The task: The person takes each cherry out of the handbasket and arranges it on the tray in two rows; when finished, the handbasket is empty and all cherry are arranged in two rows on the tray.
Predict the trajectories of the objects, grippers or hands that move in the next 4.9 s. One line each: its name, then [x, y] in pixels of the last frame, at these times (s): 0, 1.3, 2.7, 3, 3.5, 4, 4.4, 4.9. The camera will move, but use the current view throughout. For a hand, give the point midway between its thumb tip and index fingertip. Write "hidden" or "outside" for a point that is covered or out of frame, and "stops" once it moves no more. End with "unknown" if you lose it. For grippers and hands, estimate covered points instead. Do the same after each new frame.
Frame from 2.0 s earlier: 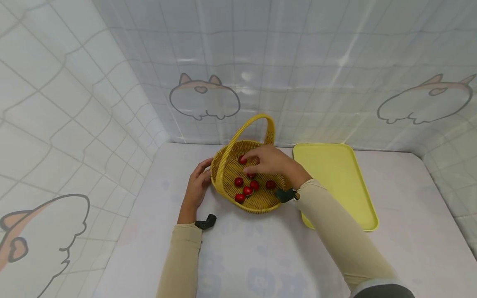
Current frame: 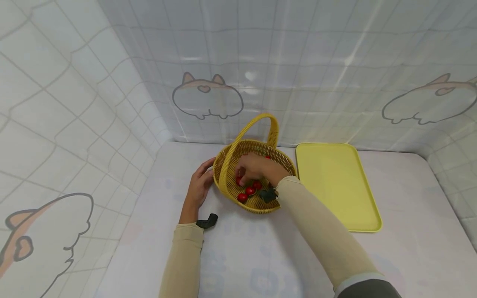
red cherry: [239, 180] [265, 164] [307, 145] [311, 146] [314, 147] [310, 150] [313, 152] [313, 154]
right hand: [231, 183] [257, 166] [302, 146] [307, 145] [309, 146] [305, 151] [309, 153] [307, 155]

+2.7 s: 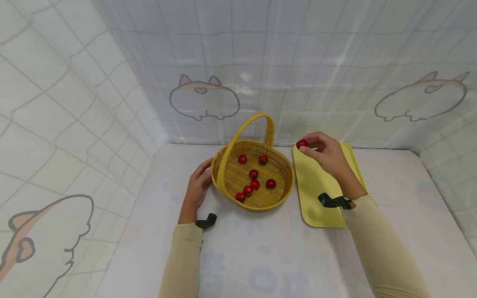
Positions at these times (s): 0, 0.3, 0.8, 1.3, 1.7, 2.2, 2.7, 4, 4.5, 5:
red cherry: [302, 144] [306, 144] [309, 145] [305, 148] [309, 151] [309, 152] stops
right hand: [297, 144] [302, 144] [305, 145] [301, 149] [305, 151] [303, 153] [302, 155] [302, 154] [303, 153] [302, 148]

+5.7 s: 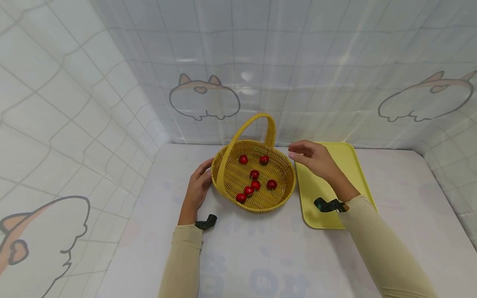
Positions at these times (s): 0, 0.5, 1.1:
right hand: [284, 151] [266, 156] [248, 153]

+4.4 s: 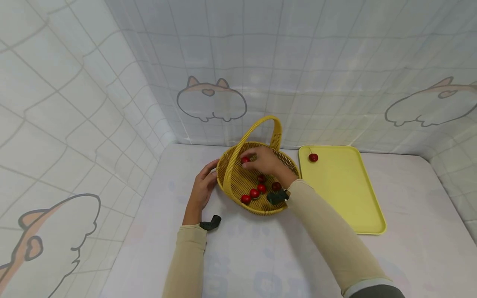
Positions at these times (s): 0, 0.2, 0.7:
red cherry: [245, 161] [247, 159] [257, 156]
right hand: [235, 162] [236, 161] [245, 159]

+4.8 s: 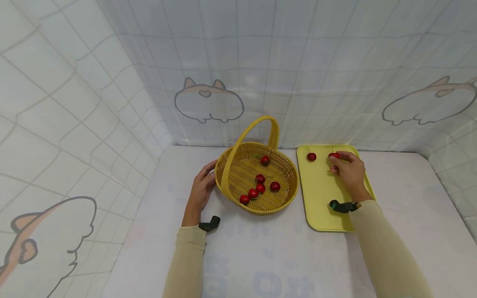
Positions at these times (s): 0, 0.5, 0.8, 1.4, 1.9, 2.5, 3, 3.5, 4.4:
right hand: [329, 156] [329, 156] [329, 155] [330, 154] [331, 154] [334, 153] [323, 150] [300, 147] [259, 152]

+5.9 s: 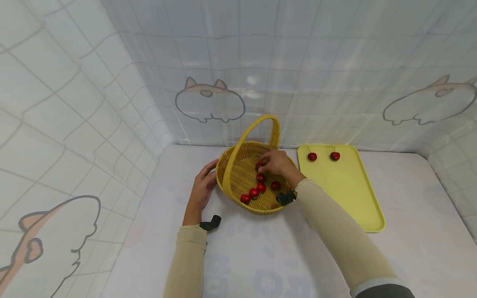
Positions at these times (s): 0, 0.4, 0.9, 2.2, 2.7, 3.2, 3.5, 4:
red cherry: [260, 166] [259, 168] [258, 167] [263, 160] [268, 160] [282, 157] [292, 156] [306, 155]
right hand: [252, 166] [250, 168] [250, 167] [252, 163] [259, 163] [272, 159] [282, 157] [299, 155]

